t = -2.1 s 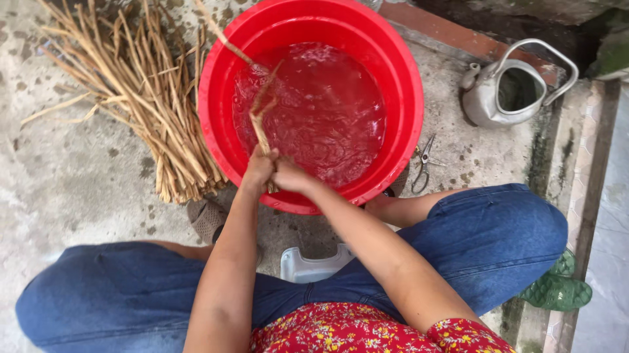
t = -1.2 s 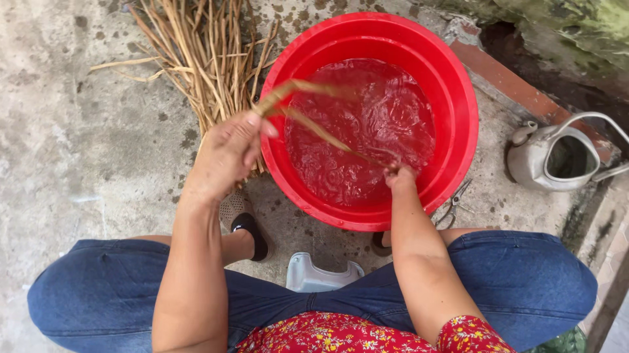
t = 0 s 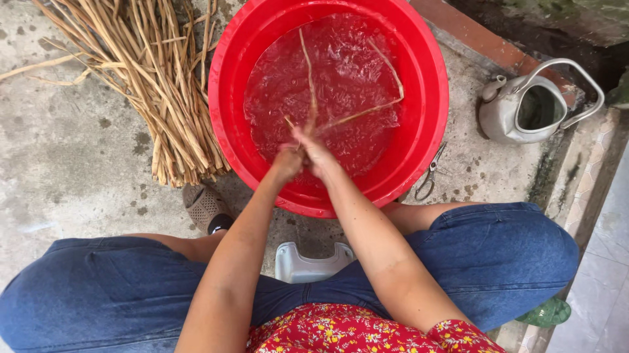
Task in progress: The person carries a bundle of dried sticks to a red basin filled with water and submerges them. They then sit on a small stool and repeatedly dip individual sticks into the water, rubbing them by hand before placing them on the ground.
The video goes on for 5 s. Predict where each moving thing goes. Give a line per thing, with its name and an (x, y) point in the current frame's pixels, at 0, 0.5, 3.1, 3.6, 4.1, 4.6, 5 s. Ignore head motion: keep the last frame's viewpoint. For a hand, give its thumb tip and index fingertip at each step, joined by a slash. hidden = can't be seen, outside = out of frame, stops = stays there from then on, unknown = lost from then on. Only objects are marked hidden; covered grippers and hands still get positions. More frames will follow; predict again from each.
long bent dried stick: (371, 110) (334, 147) hidden (560, 185) stops
short wavy dried stick: (311, 88) (320, 148) (270, 86) (261, 93) (284, 88) (316, 99) (327, 141)
left hand: (304, 147)/(305, 156) (302, 176)/(306, 191) (270, 138)/(274, 134) (270, 146)/(273, 144) (281, 152)/(285, 145) (322, 157)/(321, 162) (289, 143)/(296, 151)
right hand: (302, 130)/(298, 142) (365, 124)/(363, 124) unknown

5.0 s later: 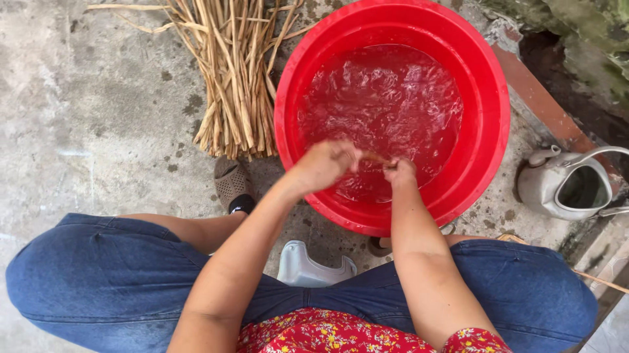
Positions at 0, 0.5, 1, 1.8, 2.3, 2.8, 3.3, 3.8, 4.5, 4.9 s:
short wavy dried stick: (374, 157) (141, 67) (127, 129) stops
pair of dried sticks: hidden hidden hidden (225, 29) (403, 78) (388, 76) (413, 115) (365, 152) (366, 88) (367, 102)
left hand: (355, 151)/(359, 160) (159, 105)/(163, 98) (246, 116)/(221, 107) (252, 88)/(245, 77) (336, 148)/(329, 142) (341, 153)/(339, 156) (393, 187)/(381, 192) (356, 150)/(347, 168) (317, 128)/(316, 128) (353, 164)/(347, 168)
right hand: (401, 156)/(400, 155) (354, 148)/(356, 139) (306, 162)/(316, 151) (316, 162)/(319, 156) (402, 162)/(402, 161) (383, 151)/(383, 153) (388, 146)/(382, 146) (411, 155)/(404, 155) (416, 156)/(422, 162) (357, 138)/(353, 139)

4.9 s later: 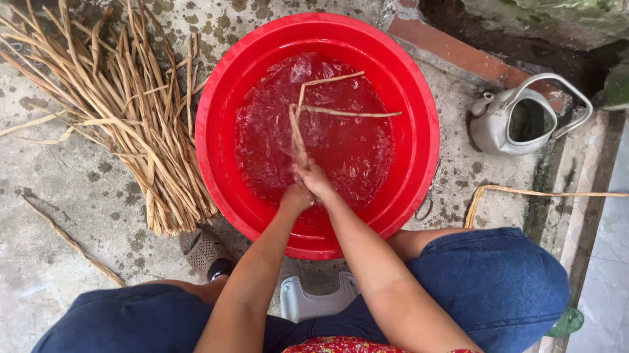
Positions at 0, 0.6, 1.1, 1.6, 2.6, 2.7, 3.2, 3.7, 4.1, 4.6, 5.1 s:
pair of dried sticks: (298, 123) (319, 167) (264, 109) (300, 110) (274, 158) (265, 155) (308, 126) (347, 150) (319, 128) (320, 126) (172, 185)
left hand: (310, 185)/(306, 190) (301, 228)/(294, 220) (219, 177)/(229, 161) (296, 190)/(291, 183) (212, 221)/(221, 220) (205, 198)/(217, 195) (283, 191)/(283, 185) (331, 188)/(324, 194) (258, 160)/(255, 157) (274, 157)/(280, 148) unknown
right hand: (301, 162)/(299, 163) (360, 110)/(350, 110) (379, 137)/(371, 142) (293, 171)/(294, 173) (370, 153)/(364, 155) (373, 151)/(362, 155) (302, 165)/(301, 171) (340, 157)/(336, 157) (343, 150)/(343, 148) (314, 176)/(313, 168) (255, 215)/(260, 192)

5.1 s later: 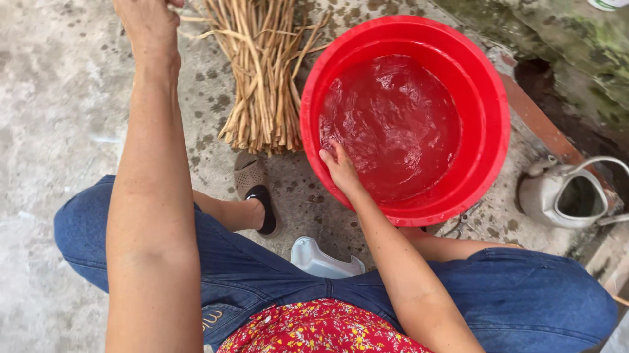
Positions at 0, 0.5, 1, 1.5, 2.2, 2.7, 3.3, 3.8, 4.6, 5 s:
pair of dried sticks: (264, 102) (136, 96) (165, 97) stops
handful of dried sticks: hidden hidden hidden hidden (256, 75) (302, 23) (387, 96) (386, 102) (388, 117) (386, 115)
right hand: (323, 152)/(332, 140) (303, 160)/(319, 137) (303, 159)/(319, 136) (303, 157)/(320, 134) (304, 160)/(322, 138) (316, 155)/(326, 144) (416, 175)/(419, 178) (378, 152)/(385, 155) (445, 143)/(422, 144) (381, 113)/(366, 120)

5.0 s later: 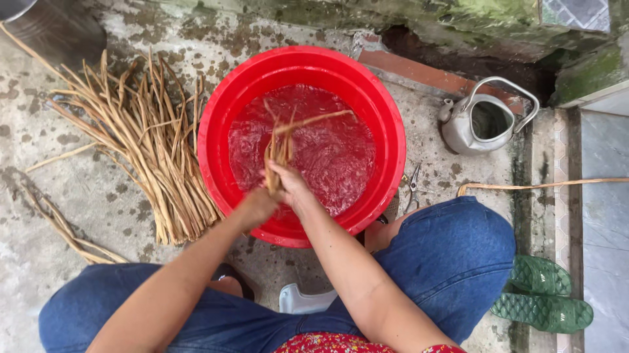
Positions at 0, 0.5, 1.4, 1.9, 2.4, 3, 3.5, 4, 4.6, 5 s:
handful of dried sticks: (279, 152) (309, 186) (291, 181) (201, 122) (260, 126) (251, 126) (285, 136) (299, 189) (204, 122) (271, 164)
left hand: (281, 196)/(277, 200) (278, 218)/(270, 230) (278, 218)/(265, 220) (190, 187)/(190, 199) (253, 180)/(252, 175) (270, 182)/(255, 179) (292, 188)/(285, 188) (269, 226)/(250, 220) (180, 172)/(184, 179) (278, 202)/(273, 220)
right hand: (274, 153)/(267, 164) (333, 157)/(327, 162) (295, 154)/(290, 153) (354, 158)/(345, 164) (280, 170)/(290, 163) (324, 174)/(331, 176) (279, 169)/(279, 172) (328, 149)/(319, 149) (338, 149)/(329, 155) (272, 163)/(265, 165)

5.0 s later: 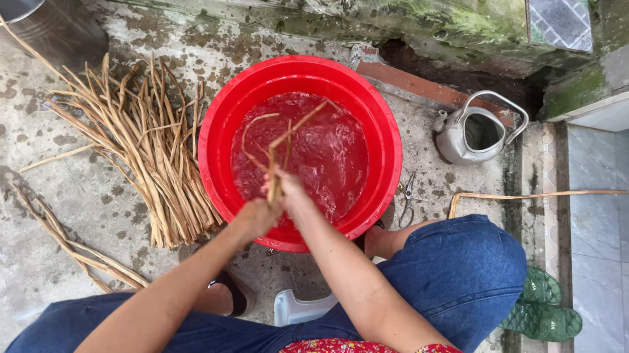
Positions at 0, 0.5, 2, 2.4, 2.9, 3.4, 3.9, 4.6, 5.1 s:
handful of dried sticks: (274, 167) (276, 167) (253, 158) (284, 147) (295, 157) (298, 184) (297, 147) (292, 150) (248, 79)
left hand: (281, 203)/(275, 221) (250, 192)/(245, 208) (253, 188)/(257, 197) (268, 189)/(274, 193) (289, 201)/(287, 212) (293, 213)/(291, 226) (266, 179)/(267, 178) (278, 203)/(274, 201) (220, 117)/(212, 119)
right hand: (275, 166)/(268, 167) (351, 155)/(342, 153) (285, 161)/(269, 169) (280, 149)/(272, 147) (295, 145)/(285, 149) (293, 158)/(291, 160) (329, 173)/(328, 180) (324, 172)/(320, 170) (317, 168)/(313, 166)

